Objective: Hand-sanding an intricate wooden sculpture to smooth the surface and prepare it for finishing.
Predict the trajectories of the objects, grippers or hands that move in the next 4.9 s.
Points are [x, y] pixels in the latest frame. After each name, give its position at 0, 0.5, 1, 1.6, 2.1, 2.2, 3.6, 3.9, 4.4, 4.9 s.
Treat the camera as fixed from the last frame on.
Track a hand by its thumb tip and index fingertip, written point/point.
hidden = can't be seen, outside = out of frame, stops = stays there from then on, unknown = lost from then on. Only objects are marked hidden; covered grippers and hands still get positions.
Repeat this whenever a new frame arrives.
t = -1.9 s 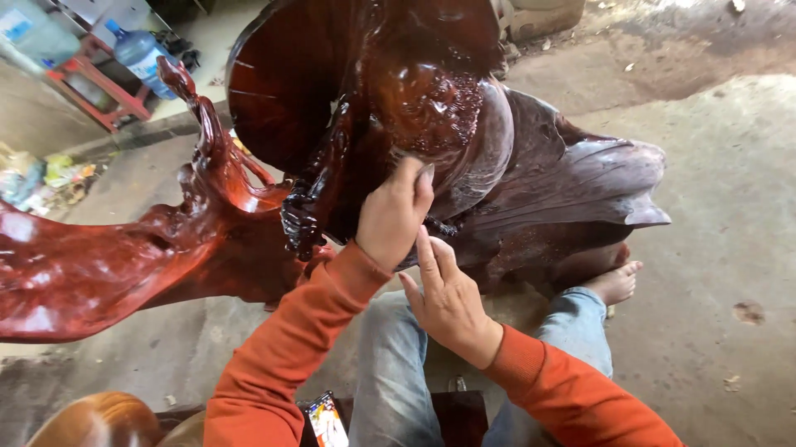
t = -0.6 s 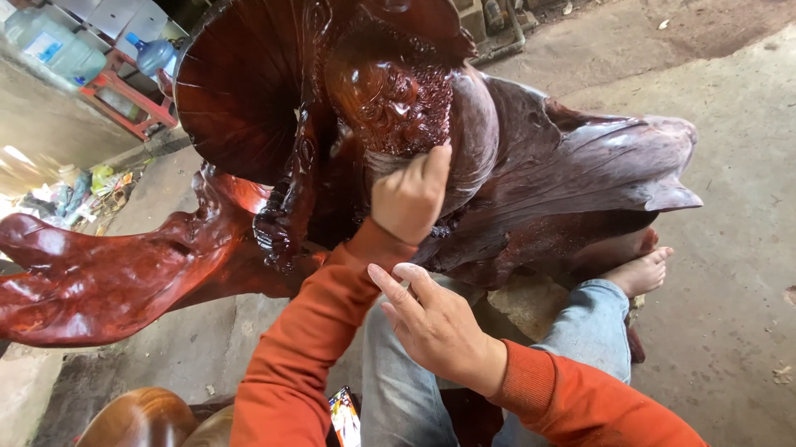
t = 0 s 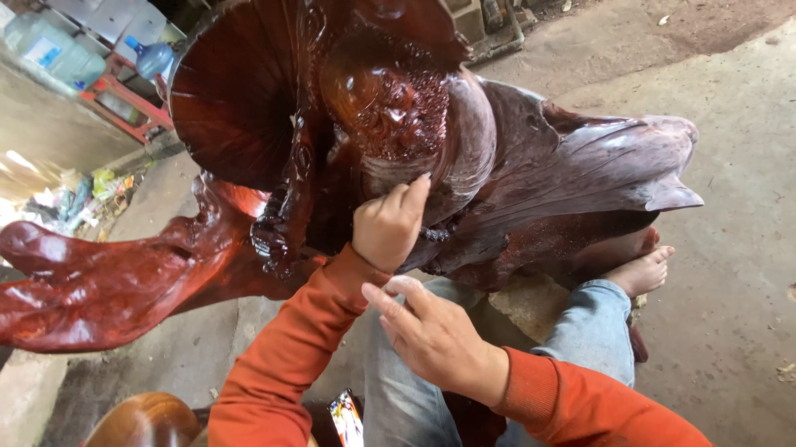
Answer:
left hand: [409, 195]/[421, 171] [402, 195]/[409, 179] [411, 182]/[415, 173] [402, 200]/[398, 197] [395, 202]/[393, 199] [406, 183]/[396, 186] [402, 210]/[395, 208] [417, 210]/[417, 208] [401, 204]/[406, 204] [430, 180]/[421, 181]
right hand: [387, 318]/[368, 287] [387, 334]/[362, 306] [385, 330]/[361, 305] [383, 330]/[359, 305] [384, 333]/[361, 309] [383, 336]/[359, 311] [384, 334]/[363, 311] stops

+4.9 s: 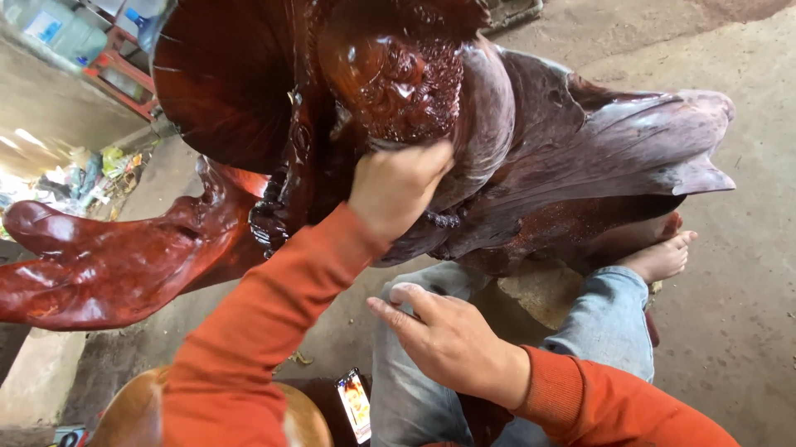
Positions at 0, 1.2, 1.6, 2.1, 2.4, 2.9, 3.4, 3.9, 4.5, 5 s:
small folded piece of gray sandpaper: hidden hidden hidden [482, 190] [476, 205] [467, 230] [459, 253] [471, 201] [499, 221] [473, 232]
left hand: [444, 160]/[434, 161] [444, 195]/[443, 196] [446, 193]/[445, 193] [470, 191]/[474, 188] [470, 191]/[474, 183] [474, 192]/[478, 189] [455, 256]/[452, 248] [389, 302]/[390, 292] [426, 292]/[417, 282] [436, 290]/[426, 281]
right hand: [399, 324]/[373, 299] [399, 327]/[374, 303] [400, 328]/[372, 306] [402, 327]/[377, 304] [405, 327]/[381, 302] [407, 323]/[386, 299] [462, 256]/[452, 249] [469, 196]/[489, 190] [483, 182]/[485, 201] [456, 193]/[462, 211]

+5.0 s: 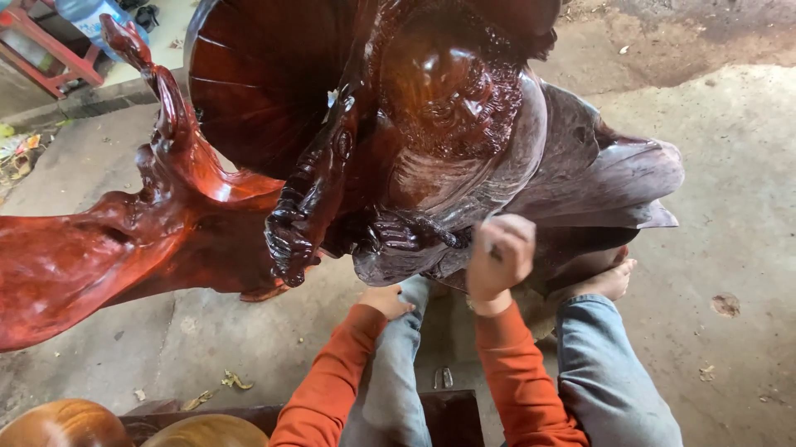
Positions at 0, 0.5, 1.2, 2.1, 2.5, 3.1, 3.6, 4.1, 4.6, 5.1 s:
small folded piece of gray sandpaper: [495, 251] [480, 238] [475, 202] [491, 176] [482, 184] [477, 181] [463, 176] [473, 180] [516, 175] [434, 181]
left hand: [414, 304]/[400, 294] [417, 298]/[407, 288] [416, 299]/[407, 287] [439, 300]/[430, 287] [437, 301]/[430, 289] [446, 312]/[435, 300] stops
right hand: [480, 211]/[485, 229] [470, 228]/[477, 227] [482, 207]/[469, 193] [487, 172]/[497, 166] [486, 174]/[475, 175] [484, 176]/[472, 184] [463, 181]/[456, 181] [481, 178]/[471, 181] [533, 168]/[508, 167] [435, 186]/[429, 182]

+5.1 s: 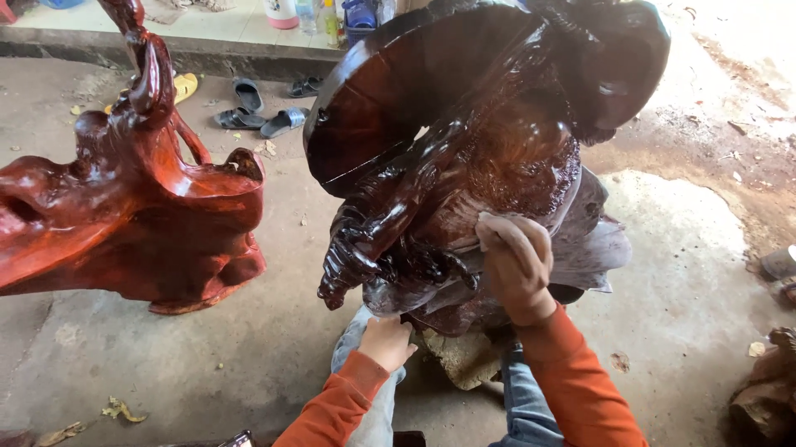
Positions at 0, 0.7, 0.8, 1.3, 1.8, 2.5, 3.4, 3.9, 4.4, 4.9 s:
small folded piece of gray sandpaper: [484, 223] [513, 233] [487, 231] [484, 223] [488, 231] [464, 232] [485, 235] [496, 237] [476, 243] [469, 247]
left hand: [411, 345]/[399, 335] [409, 342]/[397, 334] [410, 343]/[398, 334] [408, 342]/[397, 333] [413, 340]/[399, 333] [425, 339]/[414, 327] [430, 341]/[419, 327] [433, 340]/[421, 327] stops
right hand: [482, 227]/[481, 223] [515, 234]/[507, 234] [485, 232]/[481, 228] [482, 231]/[480, 227] [488, 235]/[482, 233] [464, 235]/[463, 235] [499, 265]/[494, 257] [502, 239]/[491, 237] [479, 261]/[482, 258] [473, 262]/[477, 261]

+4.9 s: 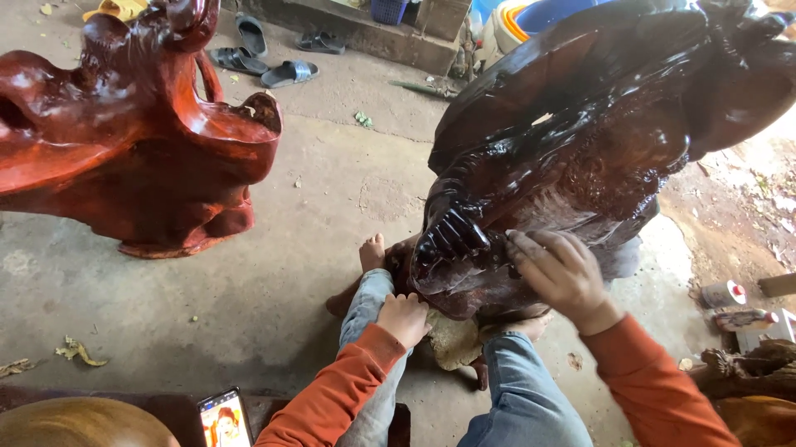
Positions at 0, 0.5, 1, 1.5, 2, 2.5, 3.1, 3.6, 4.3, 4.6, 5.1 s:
small folded piece of gray sandpaper: [512, 241] [534, 235] [555, 228] [551, 241] [536, 238] [520, 234] hidden hidden hidden hidden [528, 228]
right hand: [516, 255]/[517, 256] [545, 242]/[541, 234] [564, 245]/[550, 240] [572, 247]/[555, 242] [537, 250]/[529, 247] [516, 245]/[505, 238] [528, 248]/[517, 242] [552, 244]/[541, 241] [512, 228]/[536, 243] [517, 213]/[528, 236] [519, 211]/[522, 224]

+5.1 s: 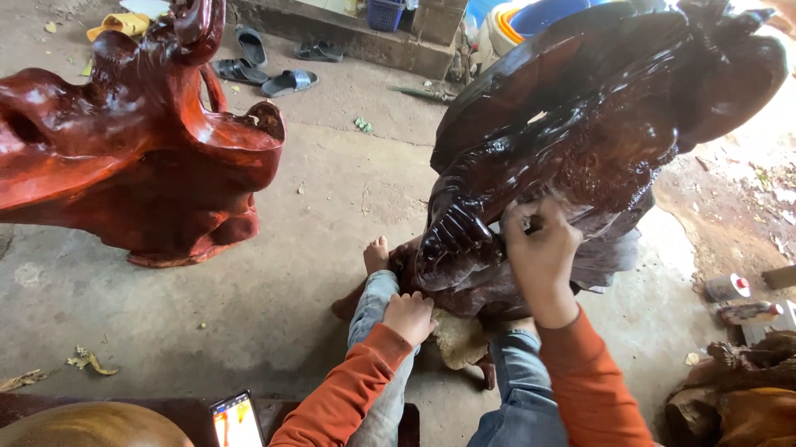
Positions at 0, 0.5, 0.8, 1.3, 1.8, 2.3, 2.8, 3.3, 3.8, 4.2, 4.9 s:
small folded piece of gray sandpaper: [525, 223] [516, 228] [512, 246] [474, 288] [470, 290] [472, 298] [477, 293] [472, 299] [480, 324] [473, 312] [465, 309]
left hand: [434, 321]/[423, 310] [434, 323]/[424, 313] [456, 352]/[454, 350] [473, 294]/[475, 295] [456, 287]/[453, 285] [498, 335]/[462, 260] [464, 296]/[472, 287] [465, 307]/[466, 295] [471, 314]/[478, 322] [453, 310]/[464, 328] [468, 316]/[467, 302]
right hand: [516, 207]/[519, 219] [527, 210]/[535, 219] [519, 261]/[534, 240] [492, 295]/[496, 282] [492, 298]/[484, 286] [493, 292]/[485, 289] [492, 299]/[495, 291] [485, 304]/[494, 295] [493, 327]/[497, 336] [516, 308]/[517, 310] [484, 308]/[488, 310]

